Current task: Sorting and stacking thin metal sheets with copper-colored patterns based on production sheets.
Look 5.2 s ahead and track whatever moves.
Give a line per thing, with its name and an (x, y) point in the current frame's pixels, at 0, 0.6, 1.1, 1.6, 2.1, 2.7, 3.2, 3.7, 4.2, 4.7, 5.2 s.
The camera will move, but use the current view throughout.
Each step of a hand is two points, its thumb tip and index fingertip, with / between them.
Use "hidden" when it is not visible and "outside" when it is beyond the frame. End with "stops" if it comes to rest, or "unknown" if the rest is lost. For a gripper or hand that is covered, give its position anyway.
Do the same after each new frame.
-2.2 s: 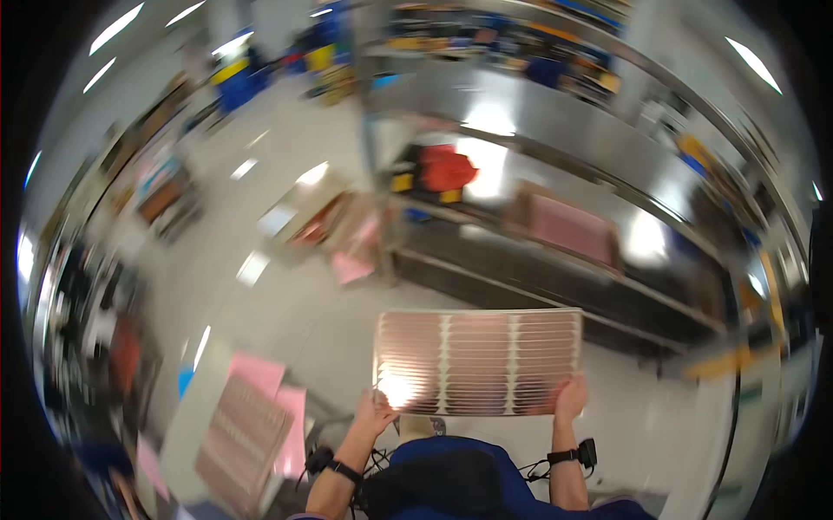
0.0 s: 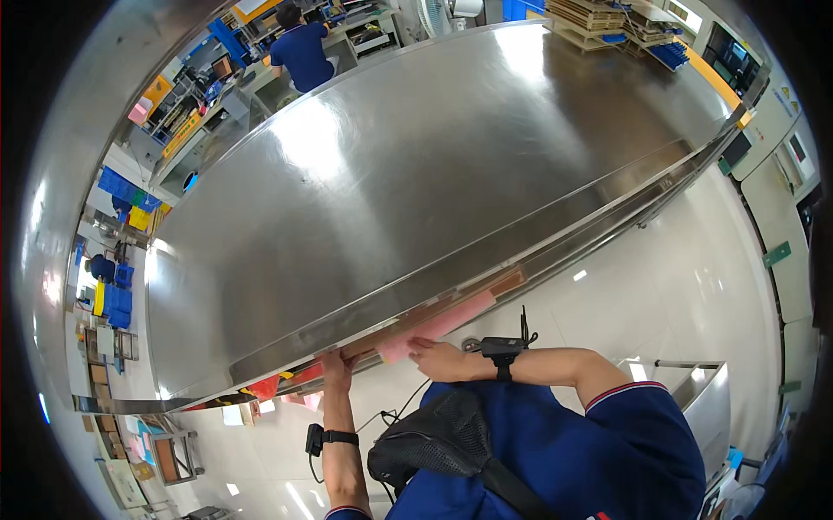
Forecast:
batch of striped copper sheets: (410, 322) (399, 295) stops
left hand: (334, 342)/(339, 340) (390, 423)/(388, 422) outside outside outside outside outside outside outside outside outside
right hand: (423, 365)/(414, 353) (515, 348)/(518, 348) (476, 378)/(477, 380) outside outside outside outside outside outside outside outside

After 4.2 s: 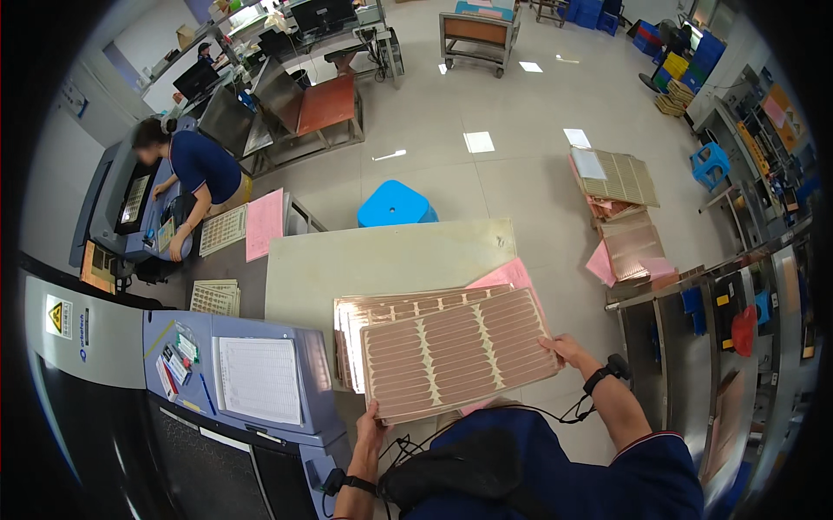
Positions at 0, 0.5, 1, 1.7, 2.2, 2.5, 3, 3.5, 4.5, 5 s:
batch of striped copper sheets: (456, 354) (461, 374) (461, 368) (458, 344) (455, 353) (451, 356) (456, 377) (462, 388) (655, 480) (704, 461)
left hand: (373, 400)/(383, 403) (345, 399)/(349, 404) (347, 382)/(362, 391) (340, 362)/(344, 359) (330, 373)/(337, 360) (321, 382)/(335, 366) (354, 386)/(368, 391) (370, 409)/(369, 420) (640, 415)/(629, 417) (716, 396)/(700, 390)
right hand: (541, 339)/(548, 353) (558, 332)/(562, 340) (560, 326)/(560, 338) (564, 302)/(553, 319) (581, 307)/(551, 301) (586, 308)/(552, 307) (564, 318)/(549, 338) (544, 360)/(543, 365) outside (690, 511)/(680, 511)

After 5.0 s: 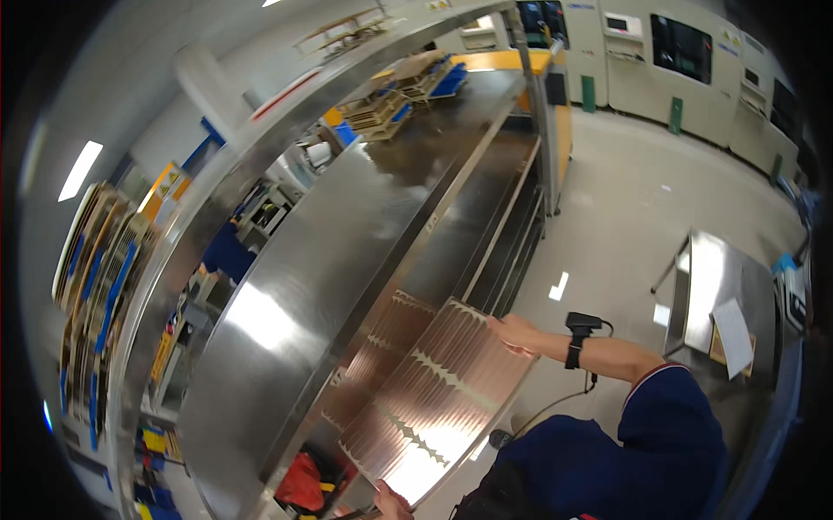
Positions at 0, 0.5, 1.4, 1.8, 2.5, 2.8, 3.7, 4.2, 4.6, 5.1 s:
batch of striped copper sheets: (437, 400) (390, 377) (395, 380) (378, 376) (378, 376) (378, 376) hidden hidden hidden hidden
left hand: (378, 478)/(392, 482) (320, 443)/(327, 446) (366, 454)/(358, 455) outside outside outside outside outside outside outside
right hand: (493, 320)/(508, 344) (398, 298)/(403, 299) (435, 303)/(435, 295) (518, 397)/(520, 401) (458, 487)/(463, 483) (408, 515)/(412, 508) outside outside outside outside

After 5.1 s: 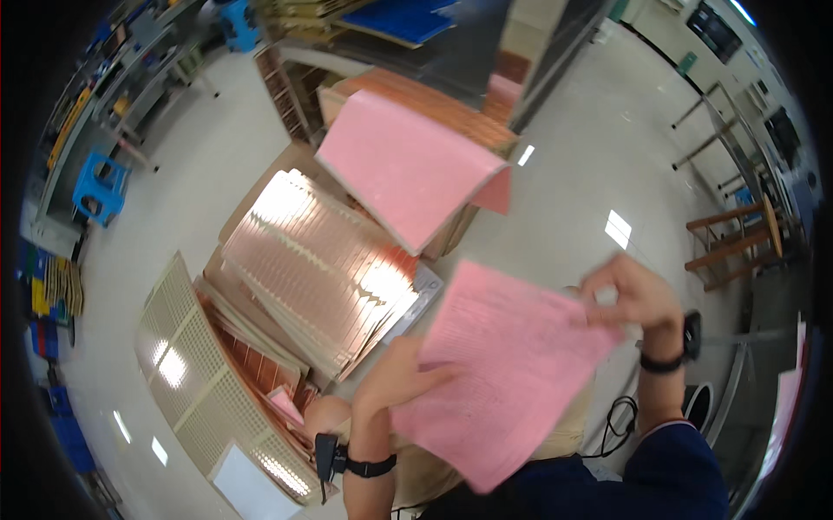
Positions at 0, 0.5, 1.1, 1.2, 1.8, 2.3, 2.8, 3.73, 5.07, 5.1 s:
pink production sheet in plastic sleeve: (501, 370) (436, 307) (435, 315) (432, 319) (421, 315) (428, 318) (464, 337) (519, 312) (523, 282) (521, 287)
left hand: (456, 369)/(453, 339) (389, 358)/(364, 330) (387, 379)/(343, 344) (389, 380)/(347, 344) (383, 377)/(348, 345) (391, 366)/(380, 347) (436, 330)/(429, 317) (409, 294)/(397, 262) (417, 270)/(411, 261) (418, 269)/(411, 261)
right hand: (582, 316)/(589, 316) (549, 291)/(473, 260) (482, 294)/(439, 268) (480, 294)/(439, 271) (481, 300)/(441, 275) (535, 239)/(480, 251) (535, 292)/(539, 283) (573, 313)/(567, 317) (549, 343)/(546, 350) (543, 346)/(540, 354)

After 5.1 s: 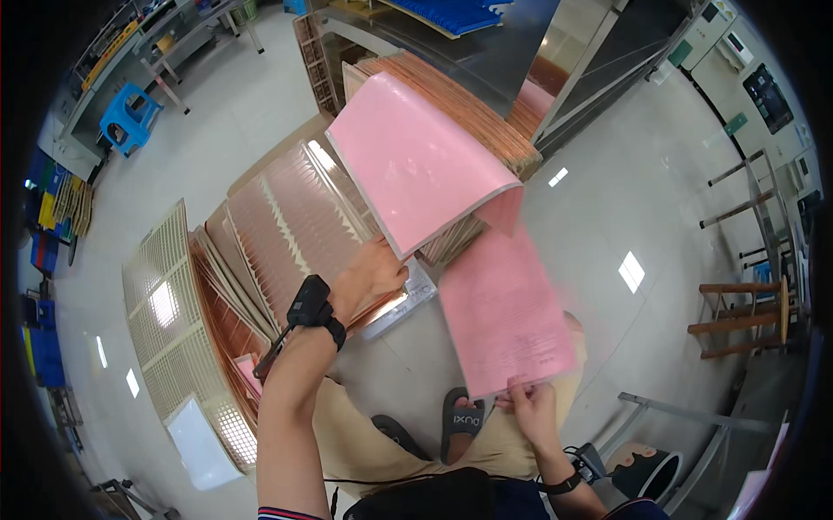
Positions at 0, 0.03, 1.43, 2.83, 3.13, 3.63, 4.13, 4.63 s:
pink production sheet in plastic sleeve: (504, 312) (501, 317) (410, 327) (440, 312) (392, 304) (383, 326) stops
white paper in plastic sleeve: (203, 445) (203, 445) (203, 445) (203, 445) (203, 445) (203, 445) (203, 445) (202, 490)
left hand: (402, 273)/(398, 262) (403, 272)/(398, 262) (395, 278)/(389, 269) (390, 269)/(385, 264) (387, 268)/(379, 262) (369, 393)/(362, 353) (265, 482)/(255, 473) (239, 482)/(204, 481)
right hand: (520, 378)/(515, 384) (513, 379)/(509, 387) (430, 368)/(425, 363) (489, 355)/(483, 353) (397, 327)/(392, 325) (421, 359)/(411, 354) (410, 354)/(400, 350) (471, 321)/(464, 316)

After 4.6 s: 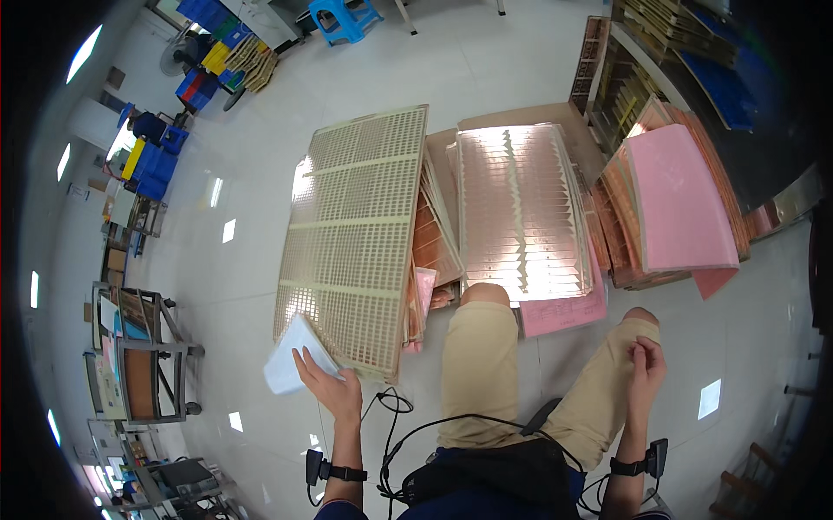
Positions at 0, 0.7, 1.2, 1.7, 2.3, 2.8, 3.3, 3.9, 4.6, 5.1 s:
white paper in plastic sleeve: (298, 356) (292, 364) (316, 323) (315, 322) (334, 317) (359, 323) (359, 321) (348, 317) (514, 292) (536, 279)
batch of beige grid-patterned sheets: (354, 237) (354, 237) (354, 237) (353, 235) (367, 223) (366, 237) (366, 236) (379, 231) (528, 196) (546, 206)
left hand: (341, 368)/(306, 350) (357, 381)/(316, 380) (357, 376)/(327, 377) (365, 366)/(382, 367) (397, 353)/(414, 348) (426, 380)/(440, 391) (307, 350)/(300, 347) (287, 295)/(310, 300) (403, 274)/(421, 276) (440, 255)/(455, 259)
right hand: (641, 347)/(637, 340) (652, 347)/(648, 341) (658, 357)/(654, 350) (652, 354)/(647, 348) (593, 339)/(589, 334) (481, 338)/(478, 321) (464, 304)/(450, 317) (458, 273)/(448, 290) (639, 263)/(621, 278) (641, 264)/(629, 276)

